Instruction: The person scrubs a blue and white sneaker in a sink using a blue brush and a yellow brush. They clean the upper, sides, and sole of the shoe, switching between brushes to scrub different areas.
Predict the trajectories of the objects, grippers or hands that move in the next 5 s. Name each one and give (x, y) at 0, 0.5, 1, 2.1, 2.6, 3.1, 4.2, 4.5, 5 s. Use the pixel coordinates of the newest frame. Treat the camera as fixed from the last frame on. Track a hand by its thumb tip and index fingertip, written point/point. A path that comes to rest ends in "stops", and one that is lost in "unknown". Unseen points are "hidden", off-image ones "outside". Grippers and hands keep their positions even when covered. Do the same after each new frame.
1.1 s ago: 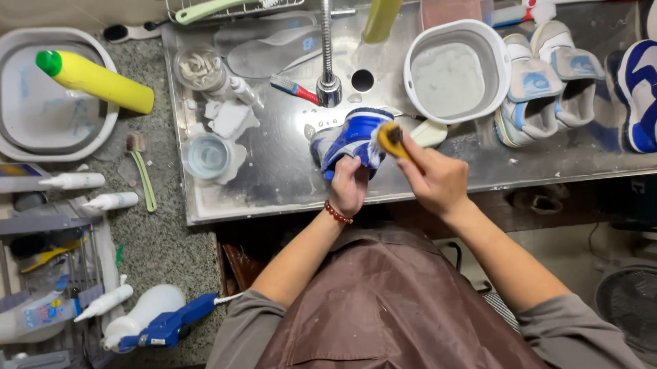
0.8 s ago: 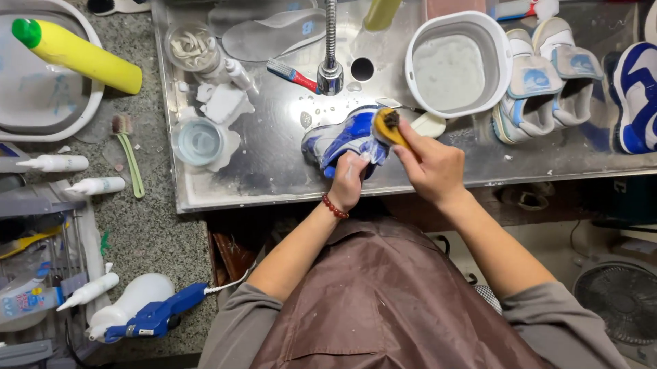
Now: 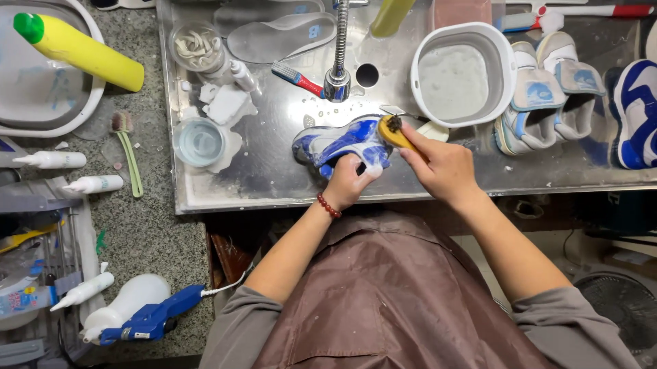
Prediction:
blue and white sneaker: (342, 144) (346, 130) (351, 136) (350, 152) (365, 146) (369, 134) (354, 135) (346, 133) (334, 134)
yellow scrub brush: (394, 131) (368, 155) (388, 130) (376, 140) (386, 157) (378, 164) (359, 161) (360, 162) (347, 142)
left hand: (379, 169)/(382, 161) (354, 123)/(359, 138) (357, 140)/(363, 146) (383, 177)/(394, 155) (355, 150)/(381, 148) (332, 137)/(375, 128) (384, 194)/(387, 178) (374, 194)/(378, 180) (361, 198)/(355, 192)
right hand: (405, 156)/(406, 129) (379, 170)/(383, 142) (388, 155)/(397, 127) (395, 164)/(388, 140) (396, 175)/(389, 156) (384, 175)/(379, 162) (376, 172)/(372, 149) (375, 173)/(371, 151) (360, 164)/(354, 143)

